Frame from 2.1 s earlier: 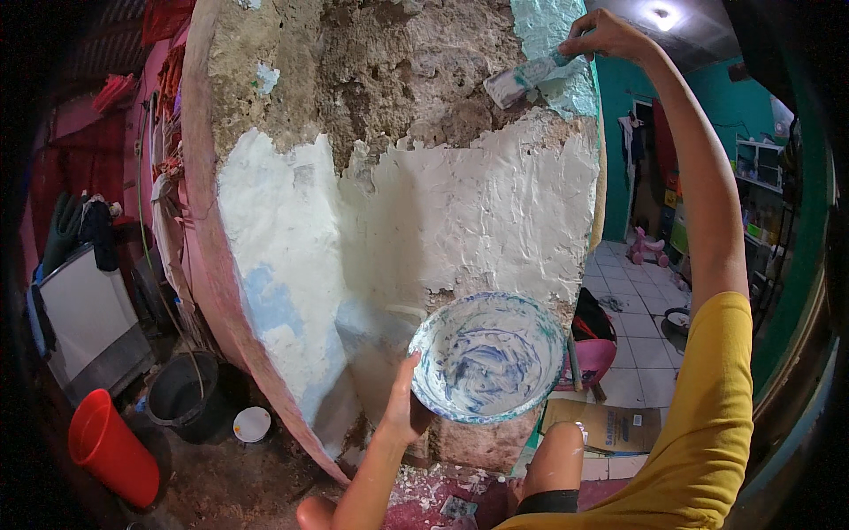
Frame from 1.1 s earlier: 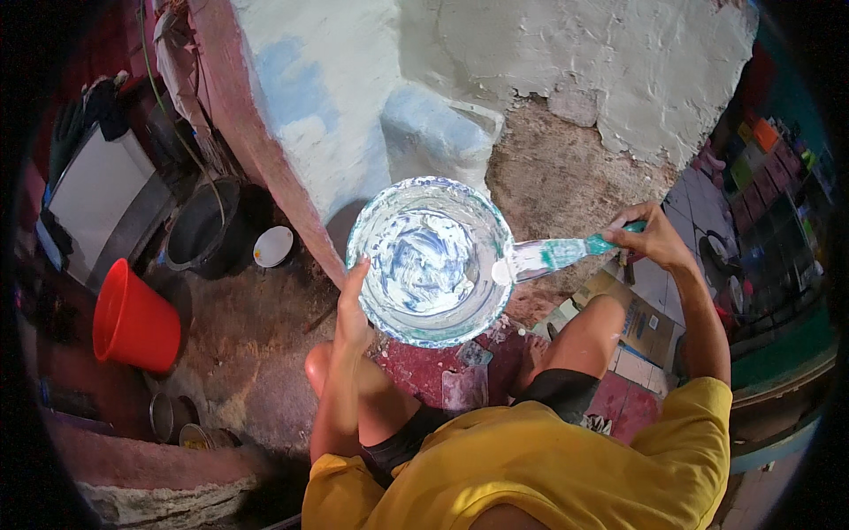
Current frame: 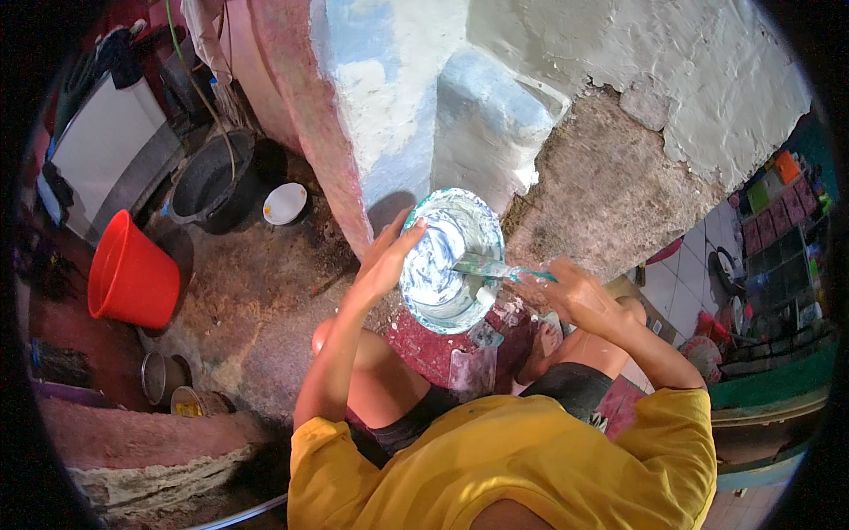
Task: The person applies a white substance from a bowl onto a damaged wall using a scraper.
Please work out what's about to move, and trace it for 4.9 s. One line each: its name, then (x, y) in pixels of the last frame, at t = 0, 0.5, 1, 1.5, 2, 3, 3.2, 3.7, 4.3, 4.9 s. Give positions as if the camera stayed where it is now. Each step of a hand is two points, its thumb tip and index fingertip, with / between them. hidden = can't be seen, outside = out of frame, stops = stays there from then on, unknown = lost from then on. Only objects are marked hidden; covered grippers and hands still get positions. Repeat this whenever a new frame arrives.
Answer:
blue and white putty bowl: (451, 261) (453, 259) (453, 255) (456, 243) (451, 242) (450, 242) (460, 246) (447, 234) (454, 248) (544, 211)
scraper with teal handle: (501, 270) (500, 274) (521, 247) (520, 248) (503, 293) (497, 289) (516, 269) (501, 277) (474, 288) (754, 122)
left hand: (418, 221)/(411, 210) (427, 229)/(414, 209) (429, 236)/(422, 196) (428, 233)/(418, 189) (421, 232)/(408, 196) (416, 251)/(403, 207) (423, 262)/(409, 210) (409, 251)/(390, 209) (409, 268)/(393, 233) (466, 178)/(500, 174)
right hand: (550, 293)/(527, 269) (547, 295)/(524, 275) (556, 268)/(545, 248) (564, 268)/(556, 247) (534, 316)/(530, 301) (526, 307)/(520, 292) (543, 288)/(538, 273) (527, 294)/(523, 282) (482, 310)/(485, 290) (791, 196)/(780, 173)

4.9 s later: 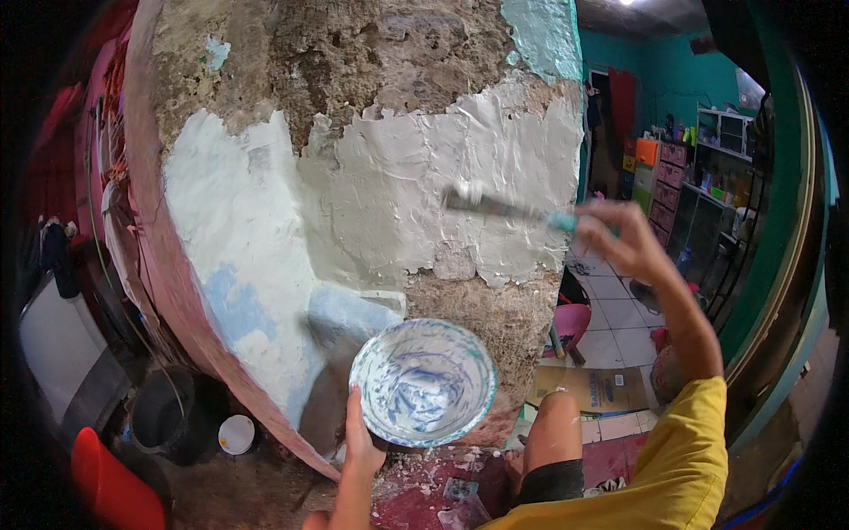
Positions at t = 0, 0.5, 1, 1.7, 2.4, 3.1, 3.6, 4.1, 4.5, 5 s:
blue and white putty bowl: (423, 383) (450, 367) (454, 368) (455, 368) (453, 366) (422, 389) (401, 394) (428, 410) (418, 426) hidden
scraper with teal handle: (520, 213) (533, 84) (528, 75) (520, 50) (533, 207) (488, 356) (507, 374) (496, 381) (484, 427) (476, 444)
left hand: (355, 387)/(381, 372) (376, 368)/(404, 355) (381, 367)/(410, 356) (385, 368)/(413, 357) (386, 366)/(415, 356) (368, 398)/(382, 389) (352, 406)/(362, 396) (390, 396)/(381, 383) (384, 407)/(372, 398) unknown
right hand: (579, 231)/(567, 221) (569, 67)/(564, 75) (559, 57)/(573, 60) (544, 16)/(568, 19) (582, 183)/(590, 176) (538, 349)/(519, 339) (565, 360)/(542, 366) (534, 372)/(521, 365) (517, 420)/(506, 415) (509, 443)/(499, 440)

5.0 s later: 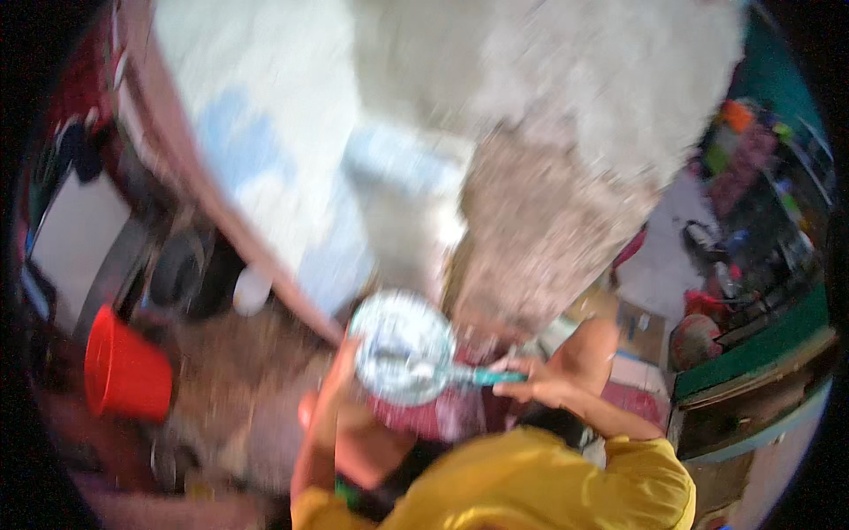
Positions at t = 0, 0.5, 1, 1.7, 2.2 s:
scraper with teal handle: (464, 376) (701, 120) hidden outside outside
right hand: (499, 390)/(491, 379) (751, 141)/(746, 124) unknown

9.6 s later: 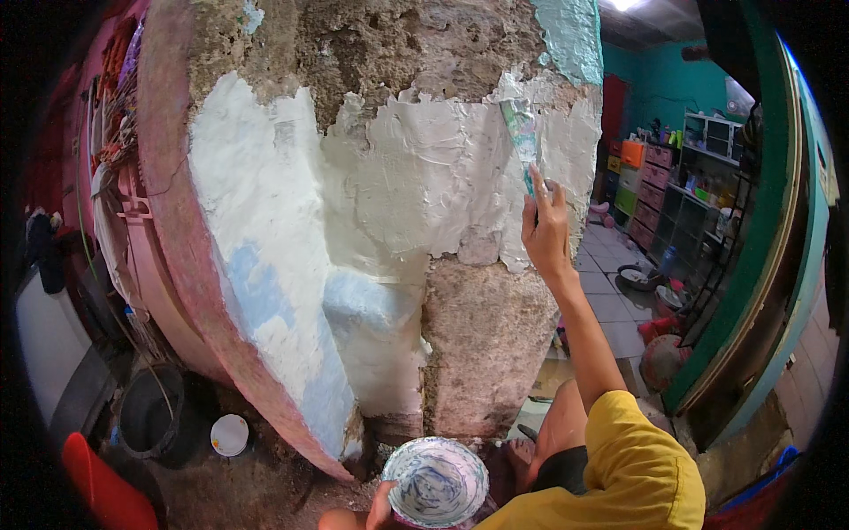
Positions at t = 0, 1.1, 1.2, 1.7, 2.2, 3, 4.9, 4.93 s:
scraper with teal handle: (527, 152) (519, 178) (535, 149) (565, 167) (555, 186) (553, 234) (498, 189) (500, 201)
left hand: (380, 483)/(391, 475) (383, 483)/(397, 477) (384, 482)/(398, 476) (386, 480)/(401, 474) (389, 480)/(403, 475) (393, 485)/(400, 478) (394, 485)/(410, 482) (395, 486)/(411, 483)
right hand: (530, 200)/(534, 166) (528, 228)/(532, 192) (541, 203)/(544, 167) (573, 216)/(575, 183) (578, 237)/(573, 202) (571, 275)/(565, 241) (517, 236)/(513, 203) (517, 247)/(513, 214)

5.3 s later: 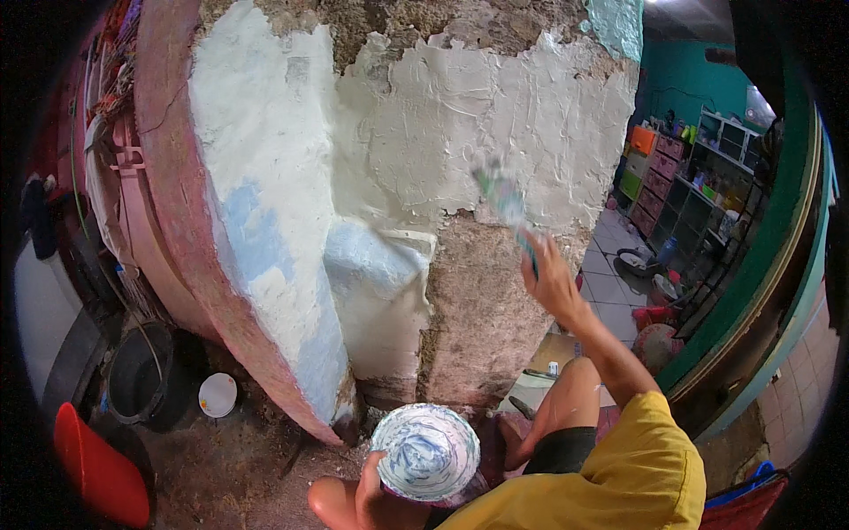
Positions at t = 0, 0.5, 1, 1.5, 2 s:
scraper with teal handle: (511, 212) (518, 233) (548, 127) (527, 244) (531, 256)
right hand: (527, 257)/(527, 226) (525, 276)/(529, 249) (548, 169)/(553, 142) (528, 290)/(536, 267) (528, 293)/(538, 271)

